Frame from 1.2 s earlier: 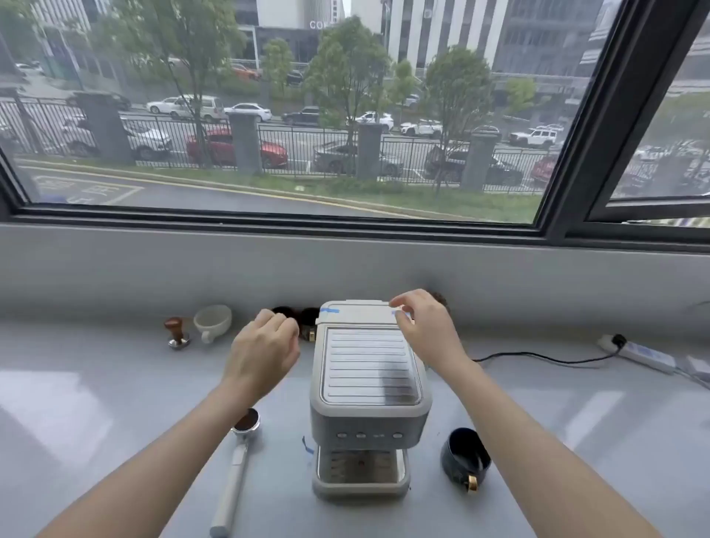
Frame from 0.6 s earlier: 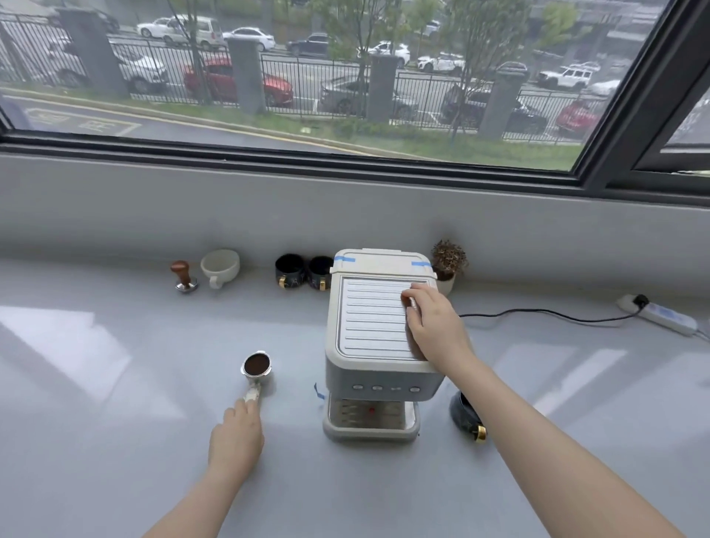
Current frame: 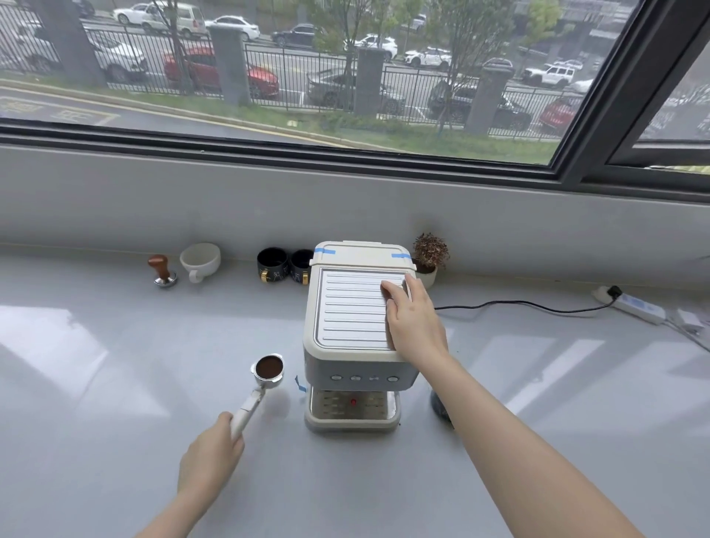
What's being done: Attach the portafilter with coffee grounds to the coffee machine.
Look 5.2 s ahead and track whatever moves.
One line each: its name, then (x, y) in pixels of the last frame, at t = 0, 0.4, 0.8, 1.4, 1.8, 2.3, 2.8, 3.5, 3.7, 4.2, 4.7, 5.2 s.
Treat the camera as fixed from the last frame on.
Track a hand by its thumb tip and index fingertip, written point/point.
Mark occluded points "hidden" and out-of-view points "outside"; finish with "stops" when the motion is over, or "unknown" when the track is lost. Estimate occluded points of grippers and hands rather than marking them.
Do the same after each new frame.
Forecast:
portafilter with cream handle: (248, 406) (315, 419) (314, 404) (320, 401) (315, 399) (311, 396) (306, 388) (341, 407) (342, 407) (360, 406) stops
left hand: (230, 439)/(227, 440) (289, 444)/(290, 455) (299, 417)/(299, 428) (308, 416)/(313, 421) (306, 411)/(314, 414) (304, 409)/(316, 403) (303, 400)/(314, 386) (344, 434)/(339, 438) (349, 431)/(338, 436) (374, 430)/(366, 444) (371, 424)/(368, 444) (368, 424)/(367, 441)

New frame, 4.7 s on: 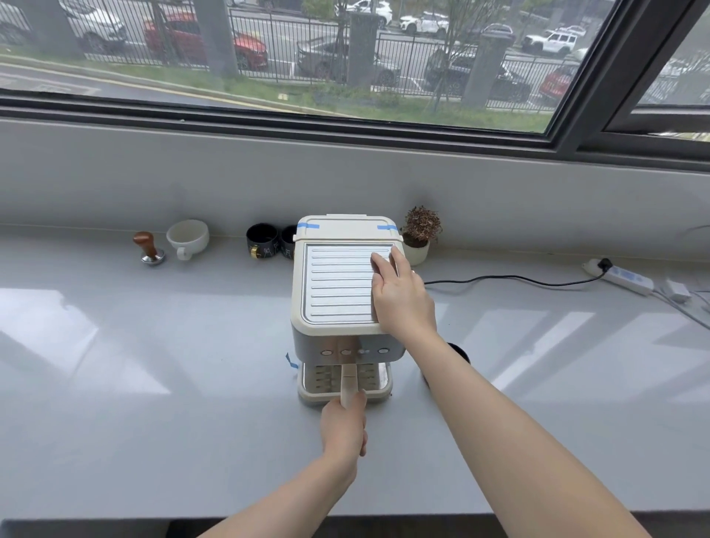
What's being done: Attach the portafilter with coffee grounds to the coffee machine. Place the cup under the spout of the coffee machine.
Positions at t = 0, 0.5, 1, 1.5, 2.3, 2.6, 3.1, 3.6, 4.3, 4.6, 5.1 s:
black cup with gold handle: (447, 365) (447, 365) (447, 365) (447, 365) (448, 368) (419, 367) (346, 370) (334, 373) stops
left hand: (360, 394)/(357, 413) (356, 394)/(356, 410) (352, 399)/(350, 412) (282, 341)/(280, 331) (302, 302)/(310, 279) stops
right hand: (380, 271)/(375, 254) (379, 268)/(373, 251) (377, 269)/(374, 251) (396, 293)/(383, 276) (449, 381)/(444, 393) (432, 391)/(426, 403) (366, 379)/(368, 393) (363, 371)/(359, 386) (363, 335)/(393, 305) (353, 351)/(392, 310) (356, 353)/(391, 310)

